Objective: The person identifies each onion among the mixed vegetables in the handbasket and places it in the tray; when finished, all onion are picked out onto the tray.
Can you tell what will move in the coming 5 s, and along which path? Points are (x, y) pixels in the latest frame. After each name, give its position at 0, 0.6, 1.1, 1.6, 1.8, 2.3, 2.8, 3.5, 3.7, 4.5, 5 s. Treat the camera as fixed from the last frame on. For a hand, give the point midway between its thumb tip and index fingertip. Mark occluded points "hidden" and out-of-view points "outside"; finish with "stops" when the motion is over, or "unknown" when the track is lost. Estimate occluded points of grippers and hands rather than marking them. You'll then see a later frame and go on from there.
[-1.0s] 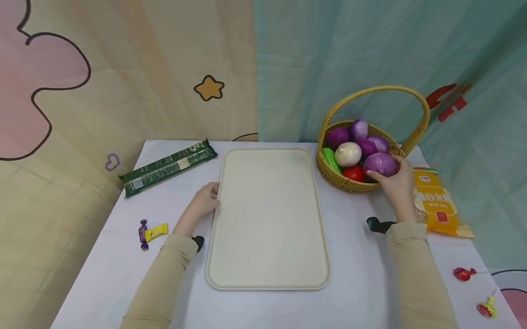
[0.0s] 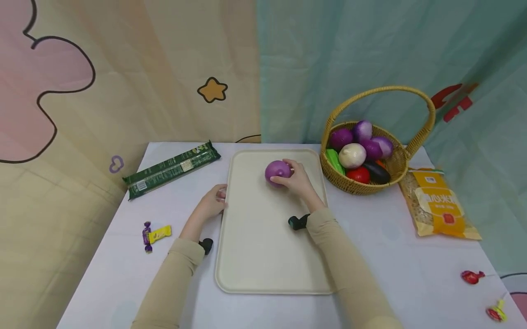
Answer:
light purple onion: (278, 173) (258, 172) stops
white onion: (352, 155) (352, 155) (352, 155) (352, 155) (352, 155) (351, 155) (352, 155) (298, 170) (288, 173) stops
right hand: (276, 168) (259, 166) (272, 162) (344, 148) (360, 148) (357, 151) (355, 152) (301, 166) (291, 169) (300, 166) (345, 155)

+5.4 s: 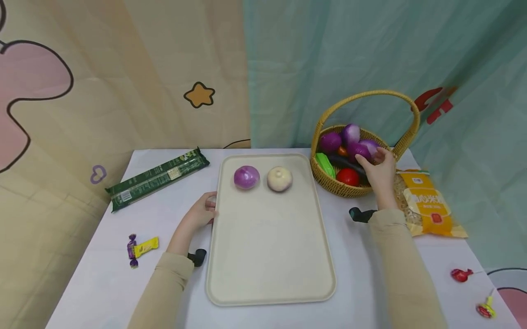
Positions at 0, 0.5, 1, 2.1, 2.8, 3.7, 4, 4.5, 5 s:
dark purple onion: (359, 152) (359, 152) (361, 152) (262, 199) (249, 211) stops
right hand: (369, 150) (359, 149) (363, 149) (265, 192) (260, 195) (332, 140) stops

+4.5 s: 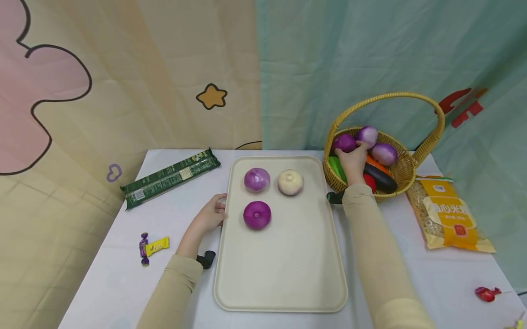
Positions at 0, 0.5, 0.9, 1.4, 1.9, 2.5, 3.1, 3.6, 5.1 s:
dark purple onion: (345, 144) (346, 142) (339, 164) (292, 212) stops
purple and white onion: (385, 154) (385, 154) (385, 154) (385, 154) (385, 154) (385, 154) (385, 154) (383, 151) (301, 220)
right hand: (347, 144) (348, 142) (343, 157) (294, 207) (291, 207) (329, 165) (395, 129) (387, 145) (307, 210)

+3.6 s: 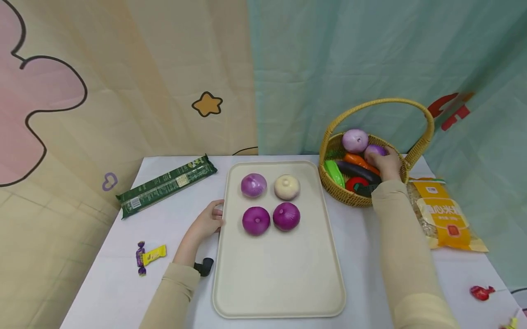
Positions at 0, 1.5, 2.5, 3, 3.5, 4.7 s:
purple and white onion: (375, 154) (298, 224) (250, 258) stops
purple and white onion: (355, 141) (355, 141) (355, 141) (355, 141) (355, 141) (342, 148)
right hand: (379, 149) (304, 214) (259, 247) (322, 178) (364, 127) (356, 138)

